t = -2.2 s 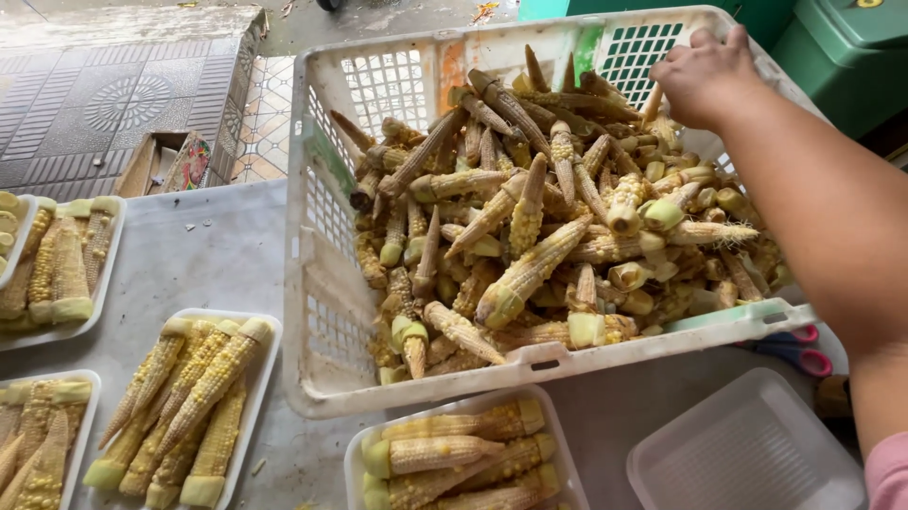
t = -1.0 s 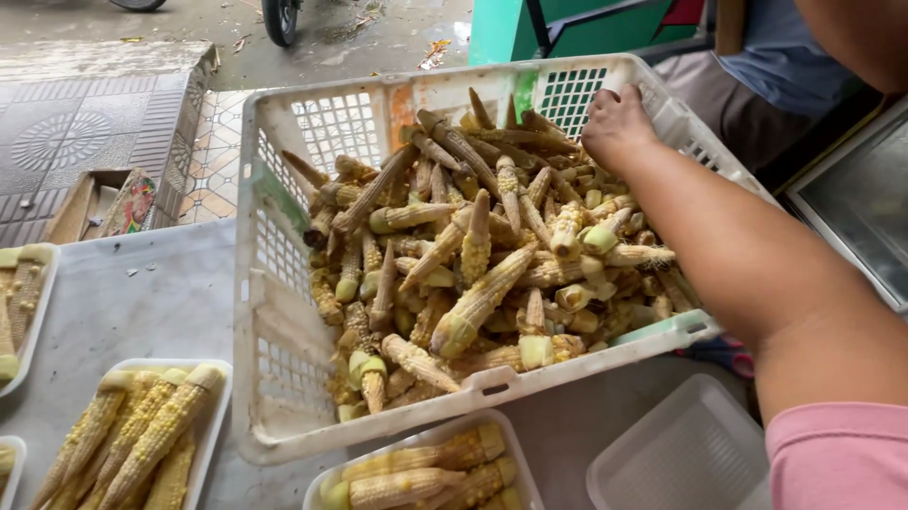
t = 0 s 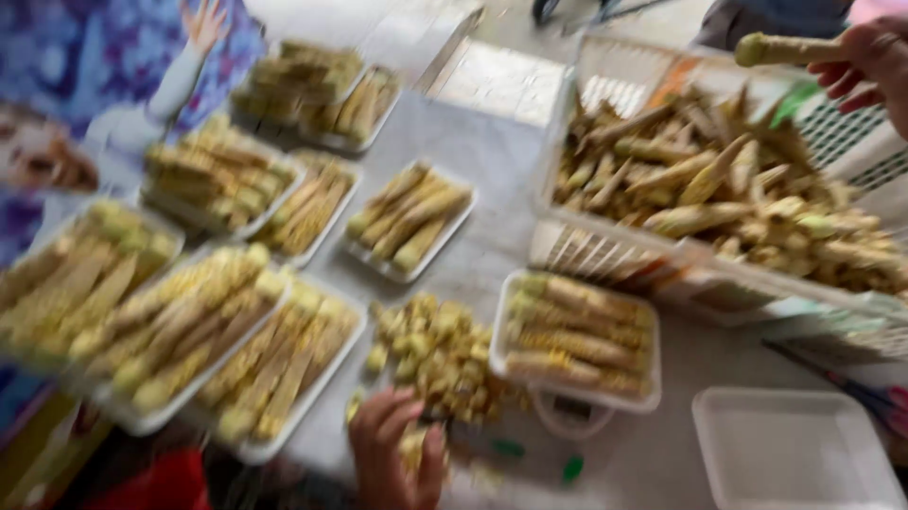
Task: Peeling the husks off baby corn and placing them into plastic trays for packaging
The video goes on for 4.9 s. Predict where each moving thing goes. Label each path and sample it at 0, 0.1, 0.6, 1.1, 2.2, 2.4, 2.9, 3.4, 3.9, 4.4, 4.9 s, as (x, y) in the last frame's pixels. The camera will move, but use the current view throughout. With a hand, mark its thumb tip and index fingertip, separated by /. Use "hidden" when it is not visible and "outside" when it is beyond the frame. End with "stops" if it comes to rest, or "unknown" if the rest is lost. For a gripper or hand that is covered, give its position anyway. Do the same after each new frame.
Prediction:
slender pale baby corn: (792, 51) (700, 106) (404, 442) (345, 430) (392, 454) (396, 455) (397, 456) (420, 449) (405, 450) (407, 459) (408, 467)
clear and green utility knife: (504, 448) (504, 448) (504, 448) (454, 406) (409, 509) (408, 507) (410, 500) (418, 467) (404, 454) stops
left hand: (431, 433)/(419, 412) (429, 436)/(421, 418) (380, 492)/(402, 428) (341, 456)/(370, 414) (389, 477)/(400, 423) (393, 480)/(403, 428) (403, 486)/(412, 447) (417, 475)/(425, 445) (424, 468)/(405, 434) (430, 472)/(417, 437) (434, 473)/(411, 426)
right hand: (845, 27)/(821, 57) (779, 87)/(759, 91) (441, 423)/(431, 415) (483, 430)/(468, 379) (427, 479)/(390, 414) (426, 480)/(388, 417) (425, 469)/(402, 429) (445, 435)/(434, 413) (442, 419)/(438, 409) (427, 446)/(431, 448) (424, 458)/(413, 430)

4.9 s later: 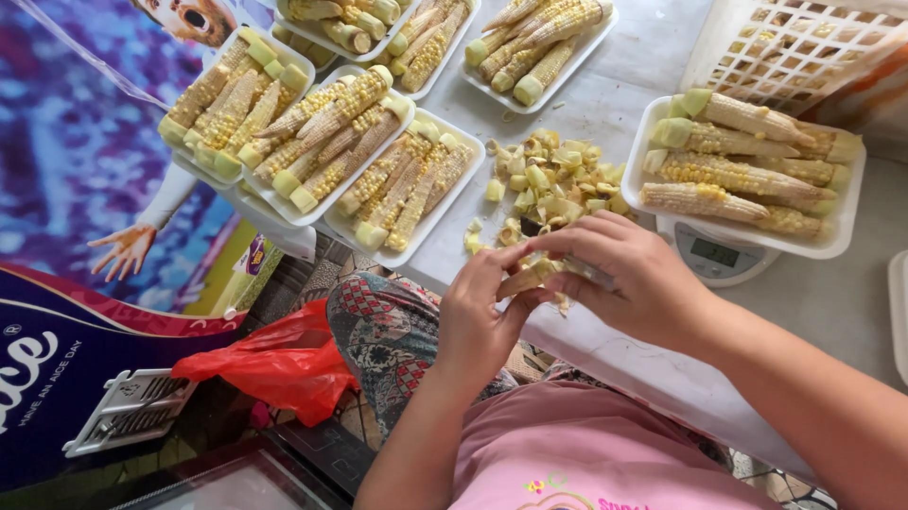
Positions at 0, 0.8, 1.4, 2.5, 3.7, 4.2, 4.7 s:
slender pale baby corn: (528, 278) (509, 271) (513, 279) (497, 259) (529, 260) (806, 148) (870, 123)
clear and green utility knife: (533, 228) (533, 228) (587, 254) (607, 265) stops
left hand: (552, 288)/(532, 242) (529, 282)/(519, 260) (494, 268)/(540, 267) (472, 260)/(493, 242) (510, 286)/(517, 245) (492, 233)/(481, 215) (487, 233)/(478, 221)
right hand: (544, 270)/(535, 243) (569, 235)/(581, 254) (552, 250)/(560, 237) (538, 275)/(543, 269) (556, 271)/(552, 255) (842, 165)/(829, 152) (859, 146)/(870, 124)

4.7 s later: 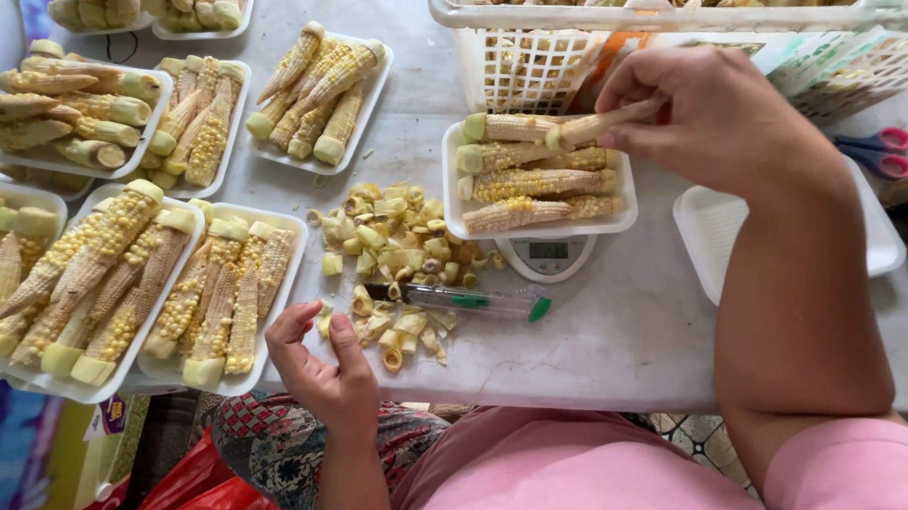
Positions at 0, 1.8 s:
right hand: (608, 138)/(608, 118) outside

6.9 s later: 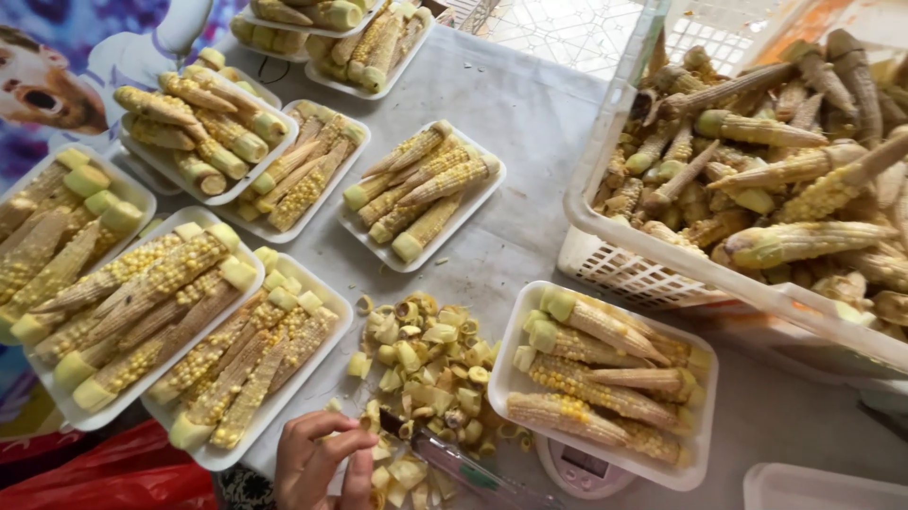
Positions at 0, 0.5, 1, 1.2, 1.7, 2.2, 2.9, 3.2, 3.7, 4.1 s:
clear and green utility knife: (465, 470) (465, 470) (465, 470) (465, 470) (465, 470) outside (412, 448) outside outside outside
short yellowish baby corn: hidden hidden outside (742, 223) outside (286, 498) outside outside outside outside
left hand: (362, 447)/(378, 442) (363, 432)/(366, 430) (363, 428)/(368, 429) (367, 448)/(360, 442) outside/(421, 495) outside/(314, 468) outside/(354, 470) outside/(357, 481) outside/(340, 493) outside/(331, 493)

